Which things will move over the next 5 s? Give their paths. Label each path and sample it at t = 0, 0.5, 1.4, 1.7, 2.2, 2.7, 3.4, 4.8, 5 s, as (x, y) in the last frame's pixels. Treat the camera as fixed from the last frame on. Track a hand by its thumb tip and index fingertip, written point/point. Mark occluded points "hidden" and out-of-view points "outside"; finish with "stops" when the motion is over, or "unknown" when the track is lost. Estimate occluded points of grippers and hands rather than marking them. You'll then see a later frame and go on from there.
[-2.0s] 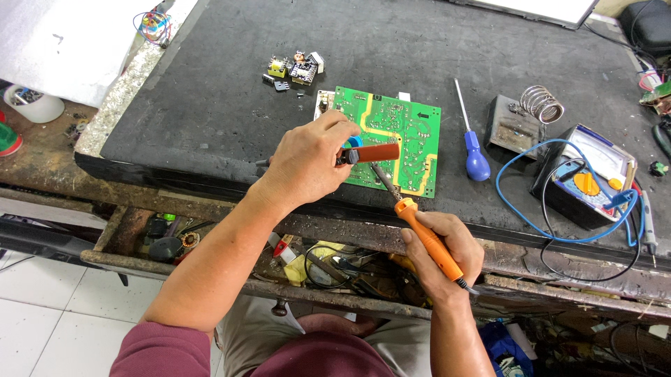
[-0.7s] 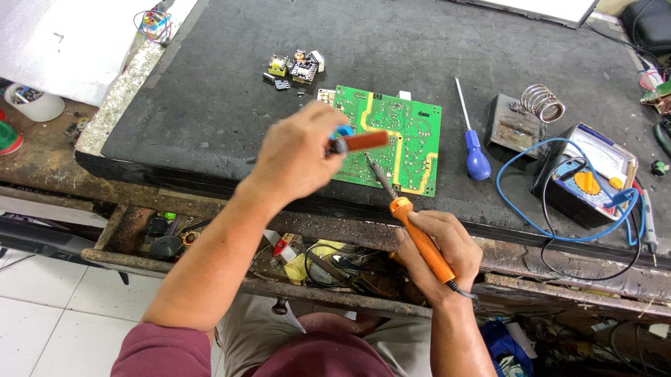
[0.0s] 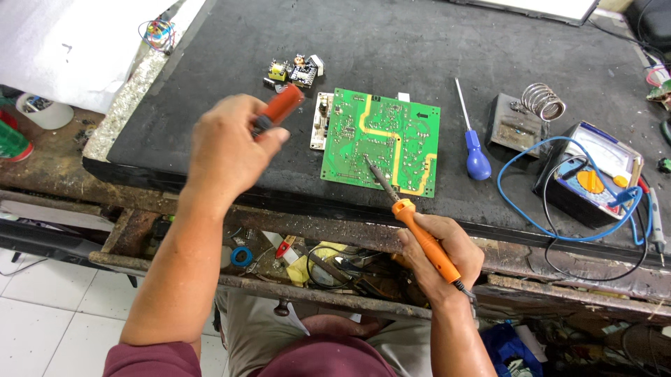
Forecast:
orange soldering iron: (412, 220) (412, 220) (421, 211) (425, 209) (426, 205) (426, 205) (429, 203) (495, 222) (488, 220)
red desoldering pump: (262, 123) (308, 102) (335, 74) (352, 73) (354, 76) (360, 79) (365, 72) (405, 112) (338, 139)
blue solder wire spool: (264, 121) (249, 132) stops
left hand: (282, 144)/(267, 124) (328, 121)/(320, 108) (353, 92)/(357, 69) (370, 87)/(372, 67) (371, 93)/(374, 74) (376, 95)/(379, 77) (383, 91)/(385, 69) (414, 141)/(417, 136) (360, 172)/(357, 178)
right hand: (403, 238)/(417, 222) (403, 237)/(419, 224) (418, 238)/(420, 221) (427, 236)/(415, 222) (425, 228)/(436, 213) (427, 229)/(431, 215) (428, 226)/(434, 212) (489, 254)/(516, 233) (511, 256)/(508, 219)

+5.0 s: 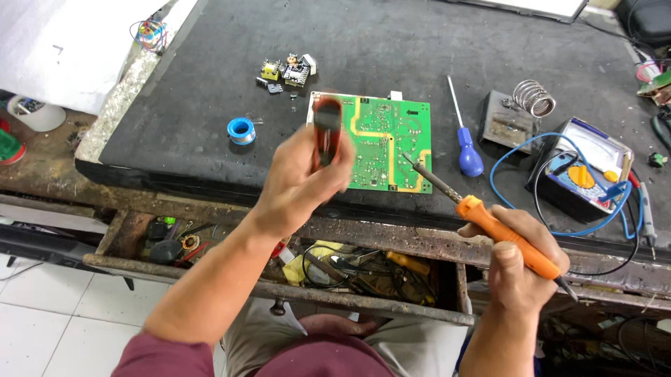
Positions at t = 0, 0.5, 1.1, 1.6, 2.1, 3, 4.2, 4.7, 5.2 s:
orange soldering iron: (479, 215) (437, 201) (427, 205) (415, 213) (416, 211) (428, 212) (418, 210) stops
red desoldering pump: (327, 136) (303, 156) (355, 143) (358, 143) (359, 145) (312, 140) (317, 96) (342, 76) (344, 75)
left hand: (349, 168)/(347, 174) (308, 167)/(319, 171) (348, 155)/(361, 147) (350, 155)/(364, 144) (351, 155)/(369, 143) (325, 153)/(323, 138) (342, 110)/(337, 105) (360, 86)/(362, 77) (361, 80)/(364, 79)
right hand: (502, 250)/(499, 214) (441, 212)/(452, 202) (431, 217)/(442, 206) (416, 225)/(434, 211) (411, 227)/(432, 212) (430, 232)/(446, 215) (418, 226)/(430, 213) stops

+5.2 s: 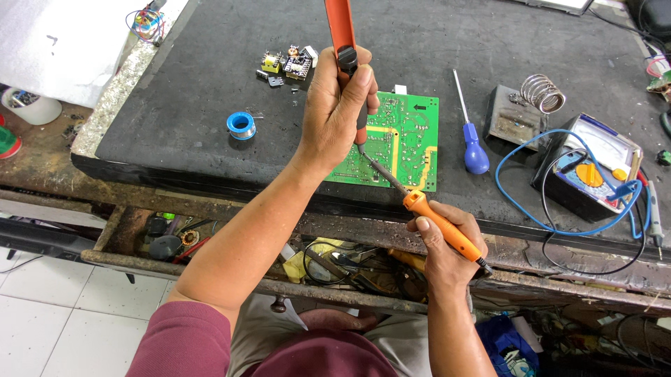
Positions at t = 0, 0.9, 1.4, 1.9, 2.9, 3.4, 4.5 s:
orange soldering iron: (421, 207) (437, 201) (434, 199) (433, 200) (443, 208) (443, 207) (414, 208)
red desoldering pump: (348, 67) (300, 180) (299, 102) (325, 83) (375, 75) (319, 157) (314, 87)
left hand: (365, 73)/(369, 71) (303, 169)/(320, 187) (319, 115)/(324, 99) (344, 91)/(346, 82) (386, 111)/(391, 105) (314, 154)/(330, 202) (332, 97)/(335, 86)
right hand: (422, 224)/(433, 212) (439, 212)/(453, 203) (437, 207)/(449, 199) (436, 212)/(446, 204) (447, 218)/(456, 215) (443, 218)/(460, 209) (413, 219)/(427, 211)

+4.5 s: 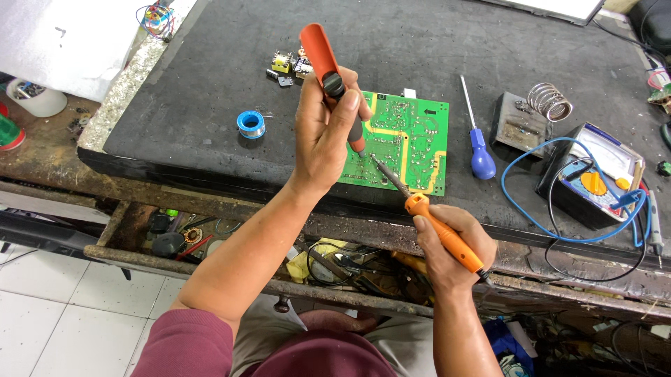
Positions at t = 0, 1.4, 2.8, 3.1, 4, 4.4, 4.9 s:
orange soldering iron: (424, 212) (425, 219) (430, 208) (430, 208) (430, 208) (434, 215) (450, 220)
red desoldering pump: (334, 90) (374, 84) (347, 79) (360, 80) (366, 73) (388, 84) (314, 167)
left hand: (353, 100)/(355, 90) (388, 104)/(394, 100) (360, 90)/(368, 92) (332, 74)/(376, 85) (384, 83)/(384, 81) (404, 105)/(402, 106) (305, 168)/(336, 201)
right hand: (422, 223)/(437, 215) (422, 228)/(436, 225) (430, 218)/(443, 214) (430, 220)/(443, 215) (430, 219)/(443, 215) (434, 222)/(444, 221) (452, 228)/(466, 227)

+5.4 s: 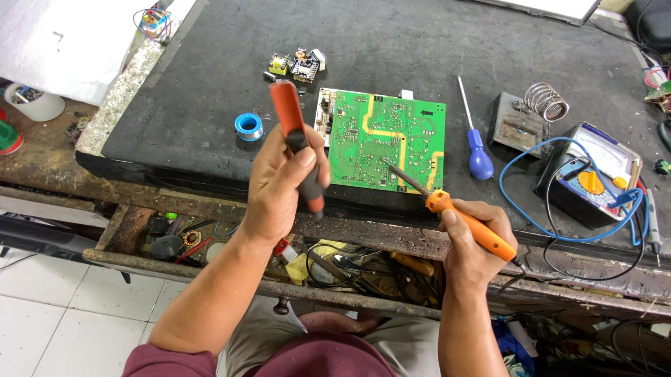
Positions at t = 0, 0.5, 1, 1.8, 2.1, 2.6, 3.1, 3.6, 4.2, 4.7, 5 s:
orange soldering iron: (447, 207) (439, 203) (438, 202) (494, 204) (482, 166) (491, 163) (491, 166) (493, 166) (481, 201) (472, 172) (482, 187)
red desoldering pump: (299, 147) (328, 93) (358, 87) (367, 107) (336, 138) (340, 126) (344, 133) (346, 135) (339, 122) (340, 144) (353, 135)
green circuit board: (387, 141) (387, 141) (387, 141) (387, 141) (391, 144) (408, 125) (411, 130) (412, 130) (403, 165) (398, 173) (403, 166)
left hand: (311, 155)/(324, 151) (349, 105)/(349, 96) (376, 96)/(377, 95) (382, 139)/(380, 123) (341, 169)/(325, 156) (342, 165)/(337, 136) (344, 166)/(339, 138) (344, 166)/(339, 138) (342, 153)/(344, 116) (341, 178)/(337, 140) (357, 166)/(350, 124)
right hand: (447, 216)/(462, 211) (442, 212)/(452, 207) (440, 212)/(451, 204) (499, 227)/(508, 206) (448, 187)/(472, 168) (448, 187)/(483, 170) (450, 188)/(485, 172) (453, 188)/(489, 173) (450, 221)/(469, 211) (467, 194)/(481, 166) (470, 208)/(494, 183)

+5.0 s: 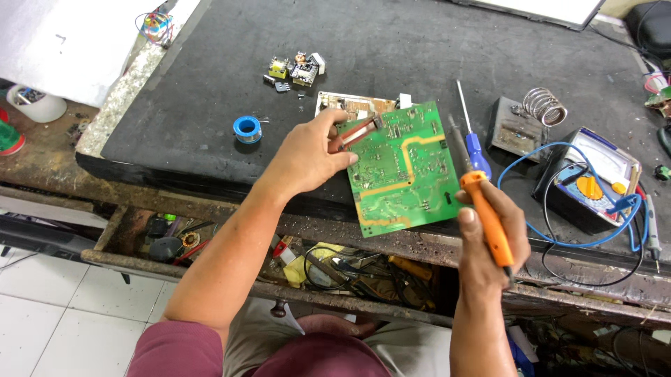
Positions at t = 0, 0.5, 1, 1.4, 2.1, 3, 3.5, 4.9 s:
orange soldering iron: (477, 191) (463, 197) (456, 193) stops
red desoldering pump: (350, 137) (351, 138) (351, 139) (351, 139) (355, 103) (356, 83) (363, 72) (320, 95)
left hand: (353, 168)/(347, 126) (354, 169)/(342, 124) (352, 169)/(343, 125) (352, 170)/(345, 125) (359, 135)/(358, 107) (377, 100)/(381, 83) (378, 77)/(382, 79) (343, 112)/(340, 102)
right hand: (465, 211)/(490, 186) (465, 205)/(477, 194) (457, 202)/(471, 190) (455, 204)/(469, 190) (450, 210)/(467, 192) (452, 211)/(461, 193) stops

